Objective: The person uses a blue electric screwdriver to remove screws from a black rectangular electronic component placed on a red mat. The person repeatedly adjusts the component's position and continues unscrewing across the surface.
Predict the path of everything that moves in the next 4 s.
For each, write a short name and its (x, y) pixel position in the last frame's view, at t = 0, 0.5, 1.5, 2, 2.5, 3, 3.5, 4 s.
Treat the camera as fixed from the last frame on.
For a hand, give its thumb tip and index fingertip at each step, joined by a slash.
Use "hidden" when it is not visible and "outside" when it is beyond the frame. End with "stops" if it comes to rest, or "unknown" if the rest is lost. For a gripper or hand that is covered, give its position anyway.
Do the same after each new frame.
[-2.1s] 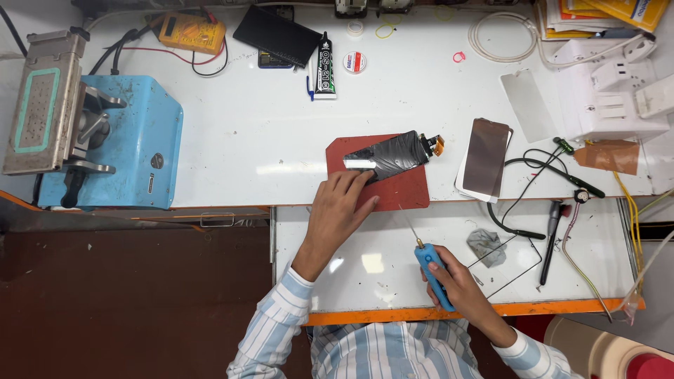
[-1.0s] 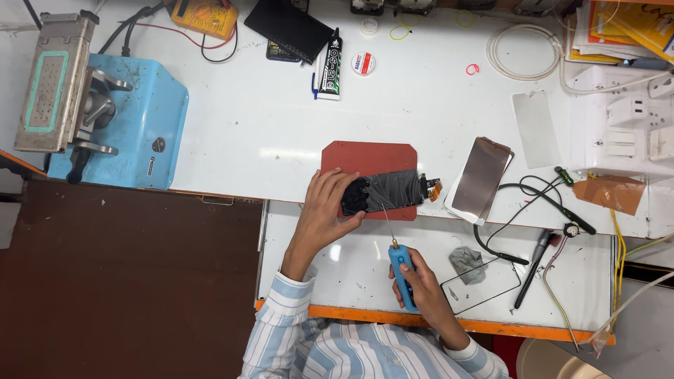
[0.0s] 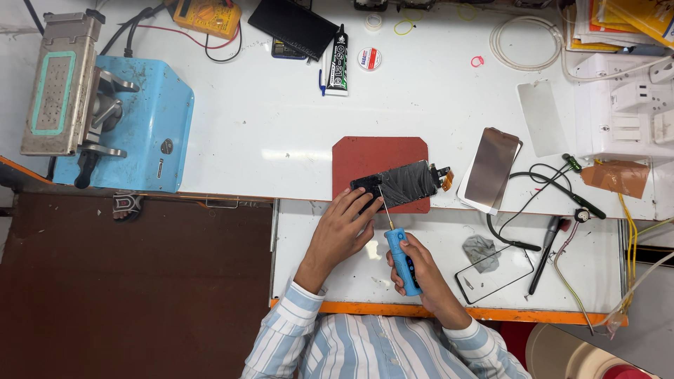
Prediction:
blue electric screwdriver: (402, 260) (399, 261) (391, 264) (390, 268) (391, 265) (397, 259) (403, 253) (389, 259)
left hand: (371, 223)/(380, 201) (370, 225)/(379, 201) (369, 228)/(375, 200) (362, 230)/(375, 201) (363, 229)/(375, 201) (362, 222)/(370, 205) (371, 217)/(367, 190) (361, 222)/(358, 201)
right hand: (402, 242)/(390, 242) (398, 244)/(386, 243) (393, 245)/(380, 247) (393, 250)/(378, 249) (391, 248)/(379, 252) (396, 242)/(384, 240) (404, 238)/(391, 233) (385, 240)/(376, 241)

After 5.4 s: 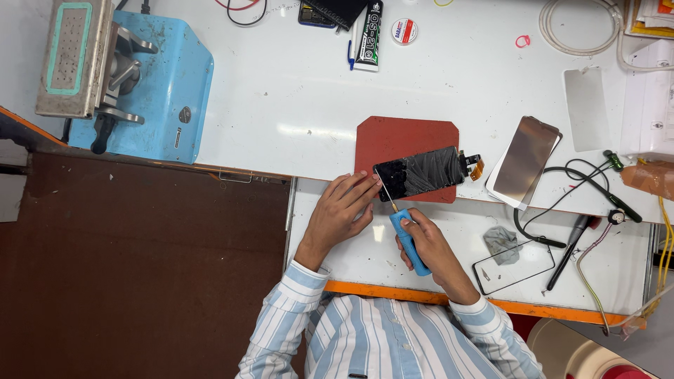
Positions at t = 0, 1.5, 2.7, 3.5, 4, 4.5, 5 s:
blue electric screwdriver: (410, 241) (424, 233) (431, 230) (429, 231) (429, 230) (427, 260) (430, 260)
left hand: (371, 206)/(380, 186) (370, 205)/(381, 185) (395, 205)/(386, 189) (375, 208)/(378, 203) (369, 205)/(376, 198) (378, 201)/(374, 192) (378, 201)/(378, 188)
right hand: (403, 221)/(397, 229) (409, 217)/(403, 220) (432, 214)/(419, 212) (432, 213)/(417, 210) (431, 215)/(416, 210) (420, 246)/(408, 243) (422, 245)/(410, 240)

